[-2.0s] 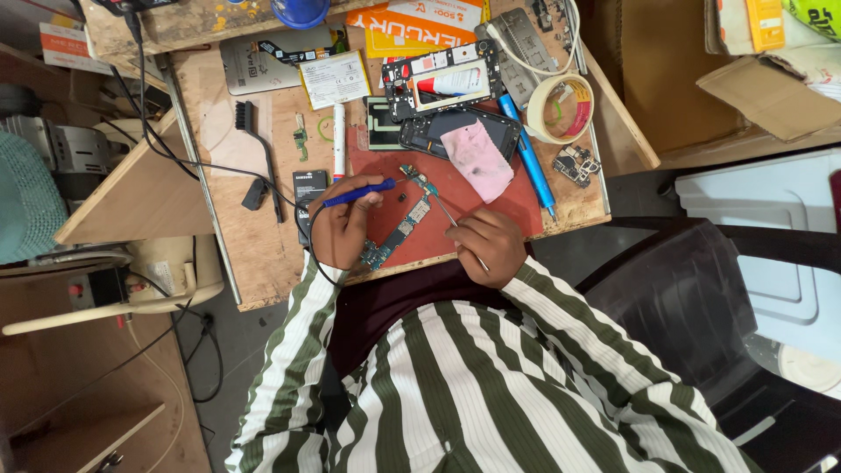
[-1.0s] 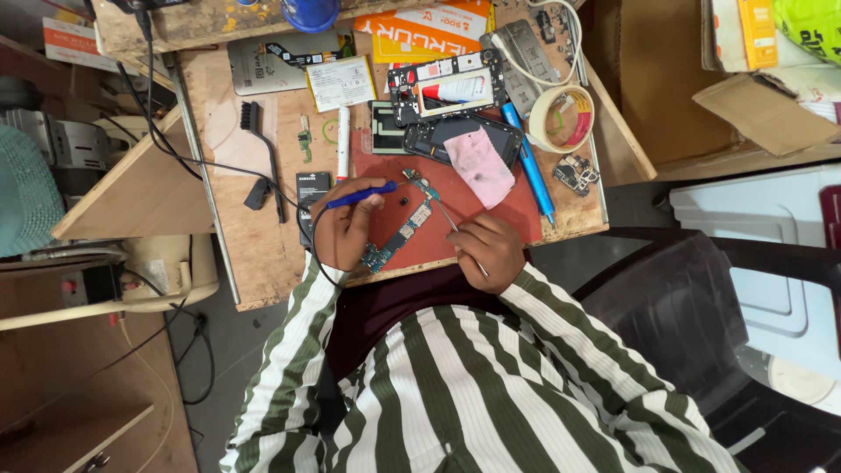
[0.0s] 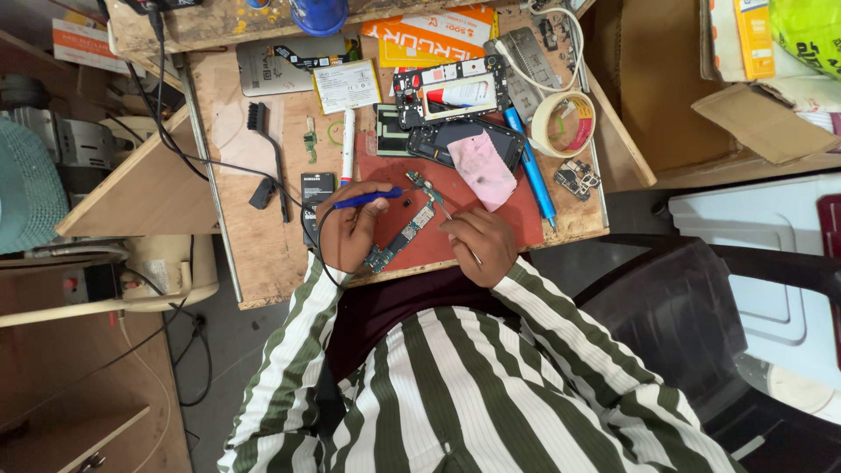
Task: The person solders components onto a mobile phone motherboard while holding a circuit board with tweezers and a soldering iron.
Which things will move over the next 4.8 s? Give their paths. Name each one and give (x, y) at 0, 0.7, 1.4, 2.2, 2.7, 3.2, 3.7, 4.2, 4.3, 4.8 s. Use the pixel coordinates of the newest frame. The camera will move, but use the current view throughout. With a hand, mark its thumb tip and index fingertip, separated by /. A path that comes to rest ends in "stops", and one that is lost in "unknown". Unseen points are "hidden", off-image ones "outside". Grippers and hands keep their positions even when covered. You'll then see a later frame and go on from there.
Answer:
blue soldering iron: (378, 196) (380, 195) (379, 196) (376, 196) (377, 196) (377, 197) (376, 195) (318, 170) (307, 168) (294, 164)
metal tweezers: (457, 231) (448, 230) (447, 227) (449, 227) (450, 227) (449, 228) (449, 228) (397, 240) (397, 242) (415, 242)
teal phone motherboard: (415, 226) (415, 226) (415, 226) (415, 226) (415, 226) (415, 226) (415, 226) (416, 218) (418, 218) (435, 224)
left hand: (385, 196)/(387, 186) (386, 194)/(388, 186) (387, 196)/(387, 186) (385, 196)/(385, 186) (386, 195)/(387, 187) (386, 196)/(386, 188) (383, 196)/(385, 188) (320, 173)/(324, 160) (308, 170)/(311, 156) (293, 166)/(296, 152)
right hand: (457, 236)/(447, 227) (447, 245)/(439, 228) (447, 243)/(438, 228) (450, 241)/(442, 229) (449, 240)/(443, 229) (449, 241)/(441, 230) (449, 243)/(442, 230) (400, 274)/(397, 252) (399, 278)/(396, 253) (425, 266)/(417, 256)

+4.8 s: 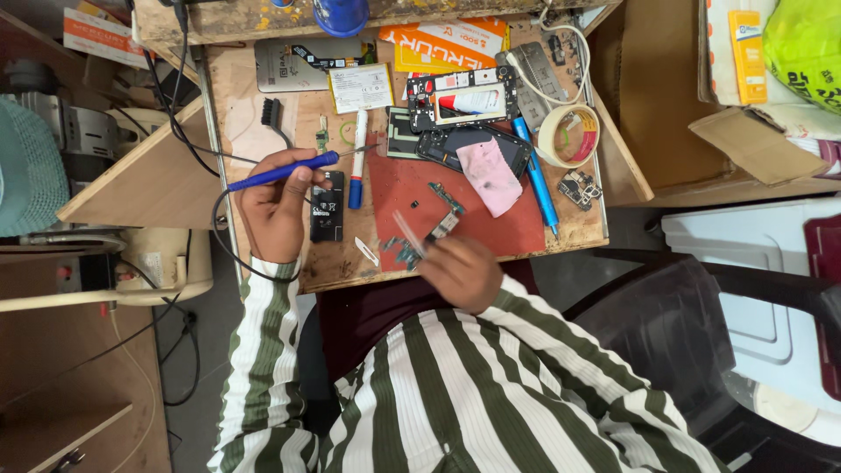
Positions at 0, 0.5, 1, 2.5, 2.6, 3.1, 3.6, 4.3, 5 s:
blue soldering iron: (307, 164) (316, 167) (332, 183) (349, 183) (351, 183) (347, 181) (347, 186) (344, 184) (328, 175)
metal tweezers: (420, 247) (509, 194) (462, 199) (451, 228) (450, 229) (449, 229) (450, 227) (422, 250) (535, 192)
teal phone motherboard: (440, 230) (459, 216) (431, 227) (424, 227) (424, 227) (424, 227) (424, 227) (424, 222) (481, 181)
left hand: (306, 167)/(310, 153) (313, 172)/(319, 159) (334, 189)/(342, 178) (354, 186)/(358, 178) (355, 186)/(359, 178) (352, 185)/(358, 181) (352, 188)/(357, 180) (348, 186)/(355, 181) (331, 176)/(338, 169)
right hand: (429, 271)/(422, 261) (498, 185)/(493, 181) (444, 196)/(444, 190) (443, 231)/(438, 220) (443, 231)/(438, 220) (441, 231)/(437, 221) (443, 229)/(435, 216) (412, 290)/(427, 268) (518, 186)/(525, 199)

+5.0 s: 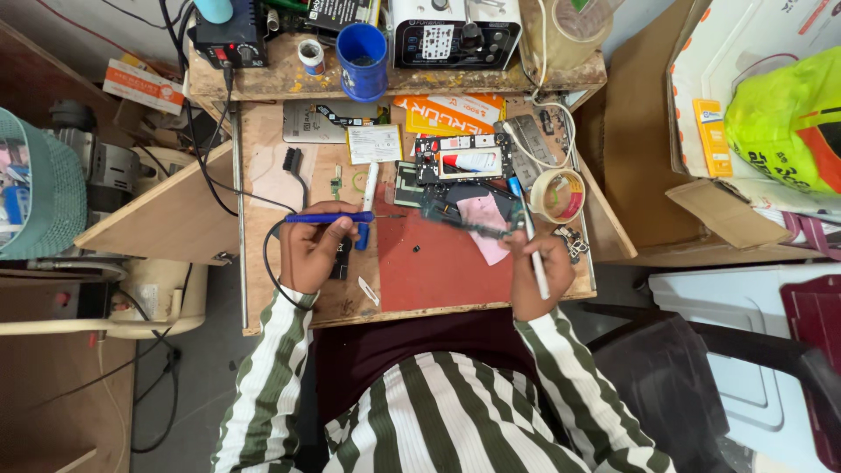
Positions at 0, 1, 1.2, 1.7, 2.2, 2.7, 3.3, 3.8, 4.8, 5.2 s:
blue soldering iron: (347, 217) (371, 250) (374, 267) (375, 310) (363, 331) (359, 353) (356, 310) (353, 310) (351, 332) (352, 332)
metal tweezers: (532, 243) (534, 233) (532, 236) (530, 271) (530, 302) (545, 293) (524, 276) (521, 272) (527, 287) (528, 289)
teal phone motherboard: (484, 230) (441, 220) (433, 227) (415, 275) (417, 275) (519, 199) (458, 235) (471, 242) (591, 147) (612, 150)
left hand: (350, 217)/(356, 212) (371, 257)/(378, 241) (373, 275)/(382, 254) (375, 329)/(384, 291) (337, 360)/(359, 319) (326, 387)/(347, 342) (343, 332)/(357, 298) (336, 334)/(351, 299) (337, 355)/(350, 315) (339, 356)/(351, 315)
right hand: (517, 237)/(524, 249) (517, 227)/(531, 236) (517, 232)/(532, 240) (507, 278)/(533, 285) (499, 299)/(528, 310) (513, 290)/(535, 313) (492, 263)/(517, 286) (502, 264)/(518, 290) stops

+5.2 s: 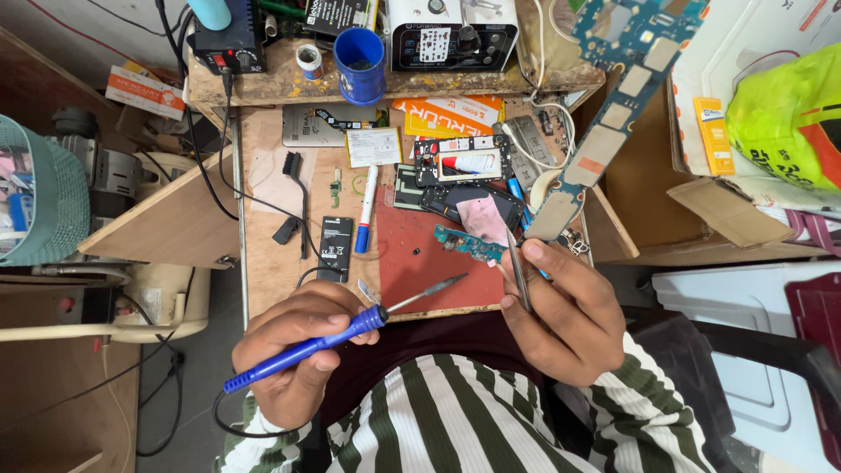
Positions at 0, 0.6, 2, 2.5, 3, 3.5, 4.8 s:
blue soldering iron: (347, 332) (348, 329) (344, 329) (348, 329) (351, 327) (349, 327) (349, 350)
metal tweezers: (522, 286) (523, 286) (531, 272) (530, 273) (526, 274) (525, 262) (543, 260)
teal phone motherboard: (599, 147) (603, 149) (590, 141) (573, 144) (534, 160) (461, 234) (494, 335)
left hand: (333, 356)/(346, 315) (335, 354)/(348, 314) (330, 354)/(343, 314) (336, 351)/(348, 315) (340, 348)/(351, 312) (337, 354)/(349, 314) (340, 382)/(340, 343)
right hand: (495, 268)/(513, 287) (497, 268)/(515, 287) (511, 259)/(521, 288) (509, 262)/(521, 289) (500, 266)/(519, 292) (493, 244)/(524, 276) (506, 273)/(549, 277)

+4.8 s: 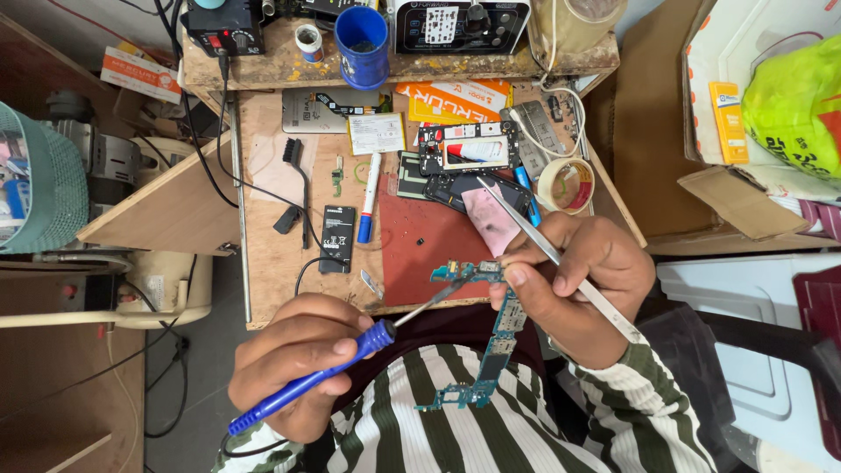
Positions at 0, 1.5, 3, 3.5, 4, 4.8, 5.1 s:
blue soldering iron: (355, 352) (355, 370) (358, 374) (360, 373) (353, 366) (360, 377) (368, 371)
teal phone motherboard: (505, 335) (498, 344) (488, 331) (480, 328) stops
left hand: (346, 386)/(345, 344) (350, 407)/(346, 362) (352, 409)/(350, 366) (353, 408)/(351, 367) (349, 399)/(344, 359) (357, 415)/(352, 369) (363, 412)/(361, 366)
right hand: (518, 270)/(564, 276) (518, 287)/(560, 296) (517, 281)/(555, 290) stops

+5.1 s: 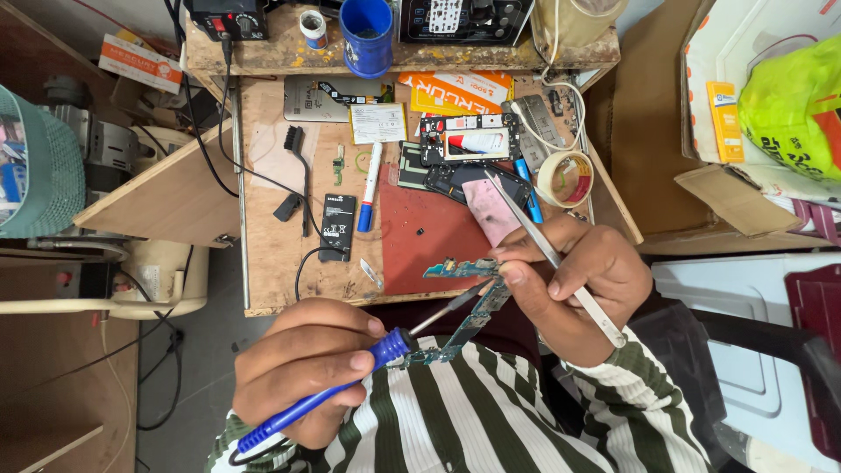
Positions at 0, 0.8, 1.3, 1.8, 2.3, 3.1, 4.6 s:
blue soldering iron: (371, 357) (368, 355) (360, 358) (360, 351) (370, 353) (349, 316) (307, 209)
metal tweezers: (553, 256) (557, 252) (560, 251) (561, 252) (551, 246) (555, 231) (486, 207)
teal phone motherboard: (478, 318) (478, 314) (482, 310) (481, 308) (475, 309) (479, 278) (466, 246)
left hand: (366, 398)/(364, 353) (363, 393)/(360, 352) (354, 393)/(352, 351) (355, 382)/(354, 343) (370, 391)/(364, 347) (342, 342)/(347, 307) (306, 220)/(308, 197)
right hand: (512, 266)/(558, 275) (518, 263)/(564, 271) (523, 259)/(564, 267) (522, 258)/(563, 272) (515, 257)/(560, 268) (517, 229)/(550, 238) (469, 208)/(477, 210)

